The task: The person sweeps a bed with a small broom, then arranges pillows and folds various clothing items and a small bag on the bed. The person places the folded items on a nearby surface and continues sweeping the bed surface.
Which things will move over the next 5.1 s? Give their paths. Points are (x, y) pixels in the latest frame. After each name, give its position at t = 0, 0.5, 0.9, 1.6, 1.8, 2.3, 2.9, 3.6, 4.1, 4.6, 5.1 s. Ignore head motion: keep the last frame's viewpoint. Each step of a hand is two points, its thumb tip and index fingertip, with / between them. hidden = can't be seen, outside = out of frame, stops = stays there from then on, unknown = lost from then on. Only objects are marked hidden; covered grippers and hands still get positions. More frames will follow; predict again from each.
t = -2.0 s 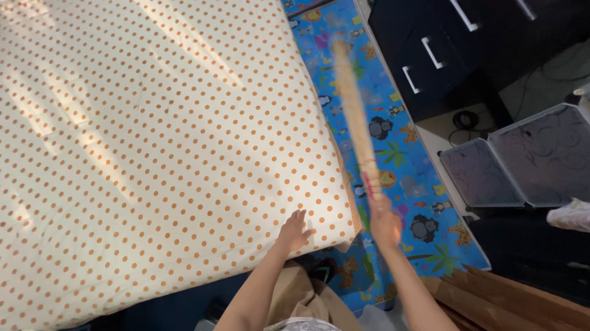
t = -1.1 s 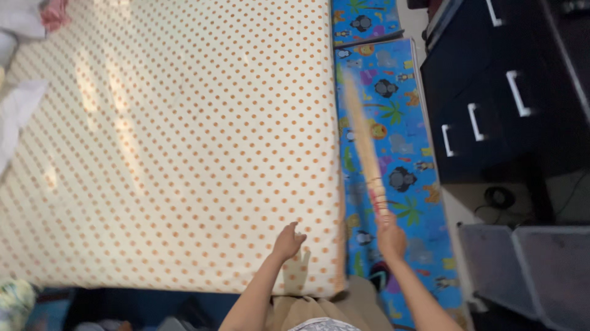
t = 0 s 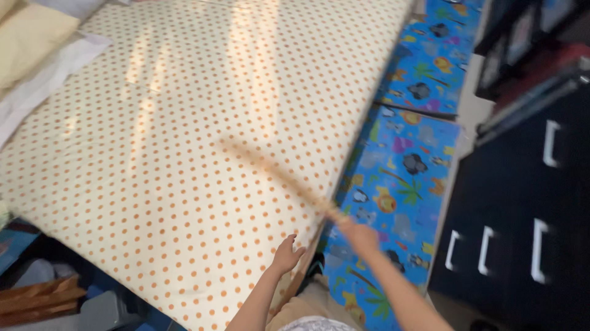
straw hand broom: (290, 184) (304, 120) (414, 28) outside outside outside outside outside outside outside outside
left hand: (306, 248)/(296, 233) (317, 189)/(307, 179) (348, 143)/(337, 137) (360, 72)/(350, 67) (375, 50)/(365, 47) outside/(413, 2) outside outside outside outside outside
right hand: (341, 226)/(350, 226) (365, 159)/(371, 150) (415, 90)/(420, 92) (432, 45)/(439, 50) (453, 21)/(459, 25) outside outside outside outside outside outside

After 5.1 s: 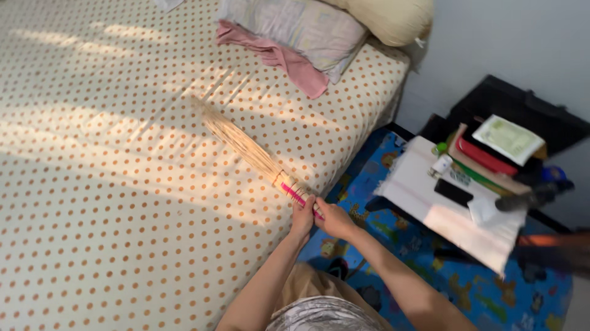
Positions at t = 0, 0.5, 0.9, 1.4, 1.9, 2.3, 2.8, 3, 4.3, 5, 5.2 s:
straw hand broom: (258, 158) (261, 103) (268, 92) (250, 100) (250, 100) (250, 100) (250, 100) (250, 100) (165, 129) (136, 185) (121, 73)
cream bolster pillow: (392, 18) (392, 18) (392, 18) (392, 18) (308, 18) (272, 65) (179, 163) (157, 177) (129, 200) (107, 224) (106, 233)
left hand: (311, 197)/(312, 199) (314, 132)/(315, 136) (312, 116)/(308, 123) (300, 105)/(296, 114) (289, 112)/(284, 120) (269, 114)/(264, 127) (234, 153)/(220, 178) (245, 158)/(218, 184) (233, 194)/(215, 222) (220, 221)/(198, 248) (213, 249)/(199, 272)
right hand: (313, 218)/(316, 205) (319, 145)/(317, 133) (323, 110)/(324, 100) (342, 18)/outside (319, 16)/(323, 9) (264, 36)/(261, 29) (195, 130)/(193, 122) (230, 115)/(229, 105) (185, 125)/(176, 124) (187, 157)/(178, 159) (142, 108)/(135, 102)

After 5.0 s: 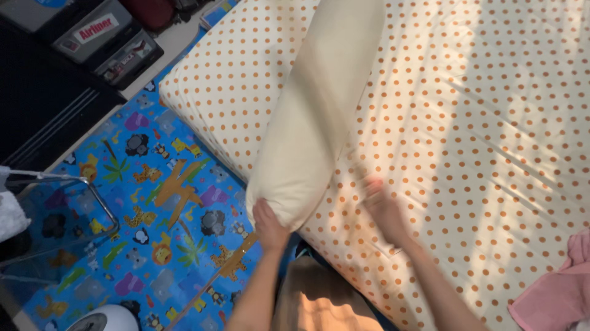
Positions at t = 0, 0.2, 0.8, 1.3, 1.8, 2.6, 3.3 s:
straw hand broom: (339, 133) (523, 100) (232, 169) (285, 140) (369, 74) (249, 155) (250, 193)
cream bolster pillow: (315, 106) (306, 107) (303, 113) (290, 110) (268, 112) (249, 119) (290, 133)
left hand: (293, 221)/(262, 197) (262, 210)/(242, 196) (277, 229)/(235, 215) (235, 210)/(226, 213) (239, 215)/(211, 220) (249, 230)/(218, 226) (273, 241)/(240, 228)
right hand: (367, 193)/(368, 180) (448, 135)/(462, 126) (307, 223)/(300, 201) (327, 215)/(327, 181) (343, 159)/(347, 137) (297, 205)/(290, 179) (319, 229)/(308, 200)

